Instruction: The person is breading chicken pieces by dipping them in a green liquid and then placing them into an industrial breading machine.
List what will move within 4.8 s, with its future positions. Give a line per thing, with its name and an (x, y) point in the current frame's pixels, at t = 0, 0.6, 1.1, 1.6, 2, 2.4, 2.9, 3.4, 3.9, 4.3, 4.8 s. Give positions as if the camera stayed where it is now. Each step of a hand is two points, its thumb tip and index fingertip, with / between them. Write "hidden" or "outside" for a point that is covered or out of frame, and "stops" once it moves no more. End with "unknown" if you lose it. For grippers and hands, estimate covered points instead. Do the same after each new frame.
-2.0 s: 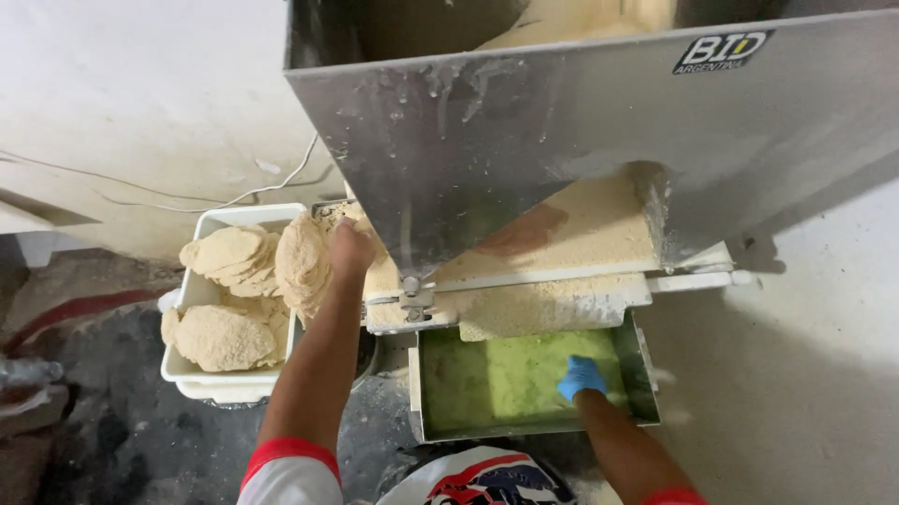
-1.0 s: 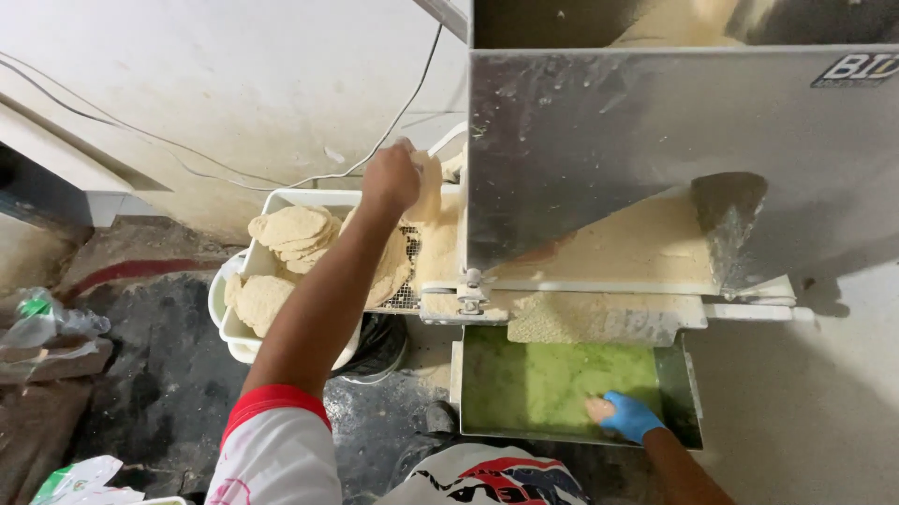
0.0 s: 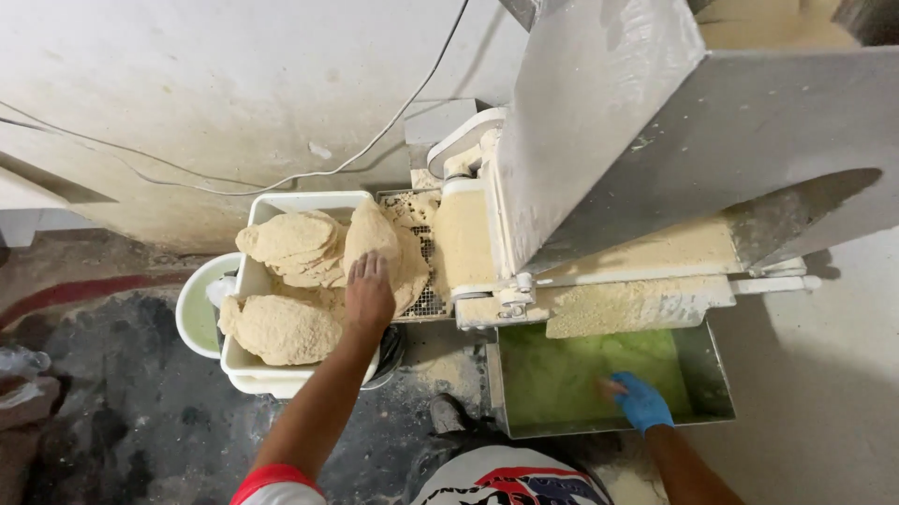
chicken cutlet: hidden hidden (458, 222) (485, 207) (479, 246) (514, 347) (687, 278) (614, 228) (623, 225) hidden hidden
chicken cutlet: (611, 387) (611, 392) (649, 397) (673, 413) (683, 395) (686, 392) (680, 400) (674, 402) (720, 359) (752, 334) (748, 348)
left hand: (373, 286)/(381, 253) (447, 240)/(429, 236) (441, 216)/(433, 201) (439, 180)/(438, 163) (420, 224)/(418, 205) (445, 330)/(444, 310) (633, 260)/(632, 242) (576, 239)/(585, 223) (540, 357)/(539, 351) (522, 377)/(529, 363) (512, 379)/(520, 365)
right hand: (616, 394)/(611, 379) (608, 405)/(609, 393) (606, 398)/(617, 365) (627, 403)/(644, 403) (627, 385)/(627, 388) (621, 389)/(612, 377) (612, 385)/(604, 382) (609, 401)/(621, 399) (640, 365)/(664, 373) (656, 342)/(656, 331) (669, 350)/(668, 338)

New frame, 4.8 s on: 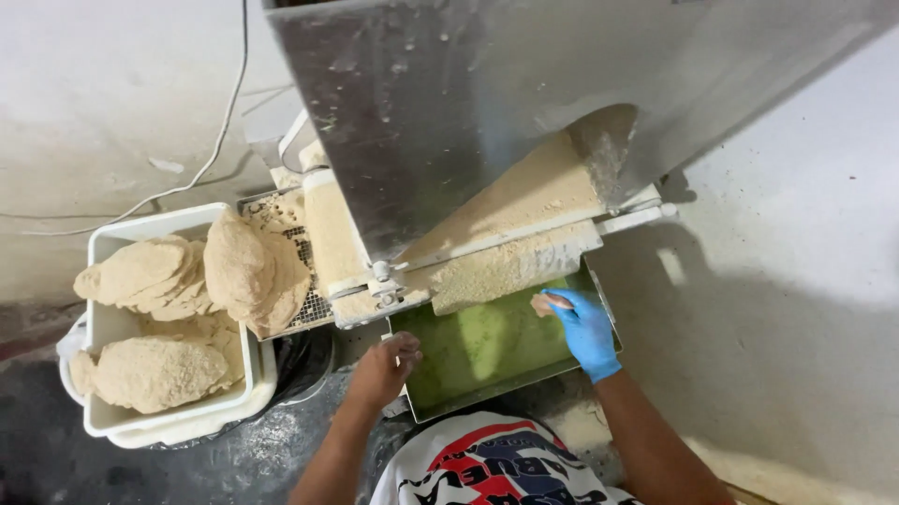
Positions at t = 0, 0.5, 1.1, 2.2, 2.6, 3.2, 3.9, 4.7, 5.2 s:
chicken cutlet: hidden hidden hidden (305, 210) (311, 199) (256, 184) (223, 254) stops
chicken cutlet: (548, 303) (517, 311) (478, 221) (478, 221) (478, 221) hidden hidden hidden (311, 228)
chicken cutlet: hidden hidden hidden hidden hidden (491, 361) (501, 361) (526, 350) (535, 337)
left hand: (410, 364)/(417, 347) (371, 346)/(372, 335) (343, 236)/(321, 232) (302, 203)/(301, 202) (287, 186)/(301, 182) (198, 140)/(222, 132) (224, 290)/(240, 264) (317, 223)/(310, 225) (293, 197)/(281, 181)
right hand: (551, 301)/(549, 289) (542, 284)/(535, 275) (484, 282)/(483, 245) (497, 325)/(487, 316) (493, 343)/(488, 313) (502, 356)/(510, 356) (493, 368)/(505, 350) (533, 358)/(538, 348) (538, 331)/(535, 322)

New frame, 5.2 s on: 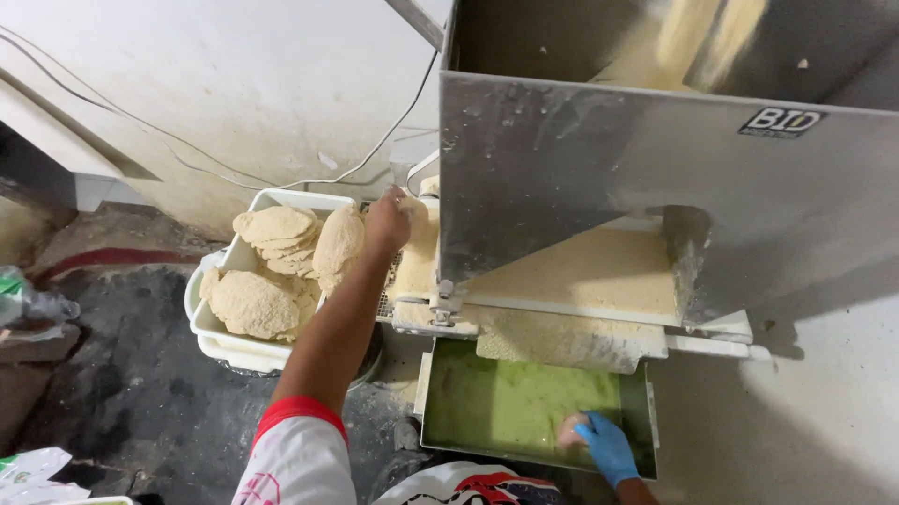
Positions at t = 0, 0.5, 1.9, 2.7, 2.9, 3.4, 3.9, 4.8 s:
chicken cutlet: (414, 217) (410, 234) (513, 285) hidden hidden hidden hidden hidden
chicken cutlet: (572, 431) (586, 432) (578, 432) (574, 327) (563, 324) (533, 306) (541, 230) (541, 230)
left hand: (407, 212)/(403, 197) (376, 211)/(384, 205) (515, 311)/(520, 301) (454, 364)/(458, 357) (452, 364)/(457, 356) (409, 288)/(411, 282) (436, 243)/(421, 232) (411, 237)/(400, 232)
right hand: (577, 425)/(577, 415) (575, 417)/(573, 408) (547, 452)/(542, 424) (605, 378)/(606, 358) (598, 372)/(595, 354) (581, 335)/(575, 322) (531, 306)/(532, 285) (494, 437)/(504, 409)

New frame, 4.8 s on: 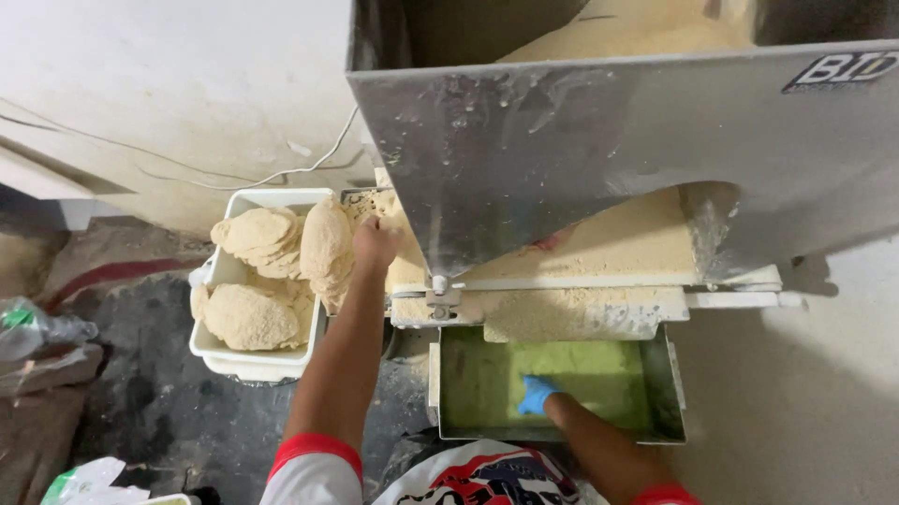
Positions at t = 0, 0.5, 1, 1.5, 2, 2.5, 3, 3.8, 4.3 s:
chicken cutlet: hidden (401, 210) (357, 199) (328, 232) (326, 242) stops
chicken cutlet: (549, 241) (549, 241) hidden hidden hidden hidden (387, 223) (416, 333) (577, 340)
chicken cutlet: hidden (526, 402) (553, 392) (552, 390) (554, 382) (554, 389) (564, 395) (564, 380) (552, 378)
left hand: (403, 230)/(391, 226) (389, 200)/(386, 190) (319, 180)/(342, 164) (312, 248)/(324, 237) (407, 248)/(395, 225) (415, 232)/(409, 237) (385, 205)/(394, 189) (345, 261)/(346, 245) (497, 294)/(508, 275)
right hand: (519, 414)/(526, 384) (528, 410)/(537, 402) (548, 399)/(566, 399) (543, 395)/(546, 397) (549, 387)/(553, 388) (550, 385)/(552, 387) (564, 400)/(564, 383) (575, 384)/(572, 378) (564, 384)/(570, 388)

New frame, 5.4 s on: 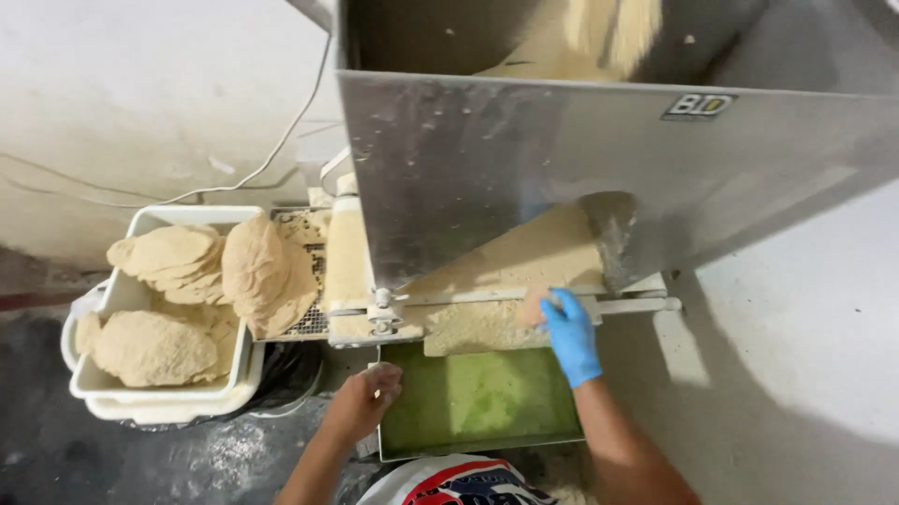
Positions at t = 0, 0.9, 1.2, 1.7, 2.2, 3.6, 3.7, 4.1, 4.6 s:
chicken cutlet: hidden hidden hidden hidden (332, 246) (253, 244) (249, 258) stops
chicken cutlet: (534, 306) (487, 261) (487, 261) hidden hidden hidden hidden hidden (321, 201)
chicken cutlet: hidden hidden hidden hidden (517, 424) (511, 411) (509, 409) (507, 413) (506, 403)
left hand: (395, 390)/(399, 375) (331, 309)/(318, 294) (337, 274)/(327, 267) (344, 264)/(332, 261) (333, 248)/(323, 241) (257, 258)/(265, 243) (333, 250)/(323, 241) (347, 247)/(334, 262) (297, 193)/(301, 172)
right hand: (545, 304)/(547, 293) (501, 383)/(519, 366) (503, 392)/(511, 391) (513, 432)/(521, 433) (513, 431)/(528, 428) (522, 415)/(522, 411) (522, 411)/(525, 397) (517, 411)/(522, 402) (513, 405)/(509, 394)

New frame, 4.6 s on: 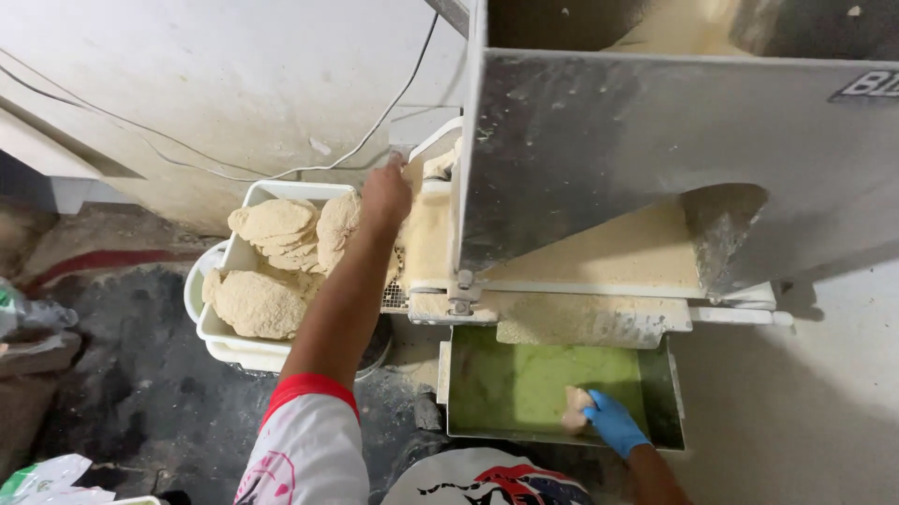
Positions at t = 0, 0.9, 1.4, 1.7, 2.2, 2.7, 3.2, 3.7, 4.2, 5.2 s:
chicken cutlet: (414, 189) (487, 344) (524, 248) hidden hidden hidden hidden hidden (422, 239) (354, 222)
chicken cutlet: (576, 408) (585, 408) (617, 380) (631, 361) (602, 360) (649, 237) (581, 254) (581, 254) hidden hidden
left hand: (393, 181)/(397, 161) (470, 331)/(466, 330) (525, 252)/(541, 233) (514, 337)/(519, 321) (468, 383)/(466, 371) (443, 362)/(440, 352) (429, 253)/(414, 238) (429, 239)/(422, 235) (421, 241)/(420, 231) (351, 225)/(361, 213)
right hand: (581, 411)/(577, 399) (572, 403)/(575, 408) (609, 378)/(598, 370) (630, 374)/(631, 361) (632, 352)/(628, 336) (610, 252)/(609, 248) (552, 403)/(577, 373) (500, 401)/(509, 395) (524, 385)/(517, 375) (551, 417)/(562, 422)

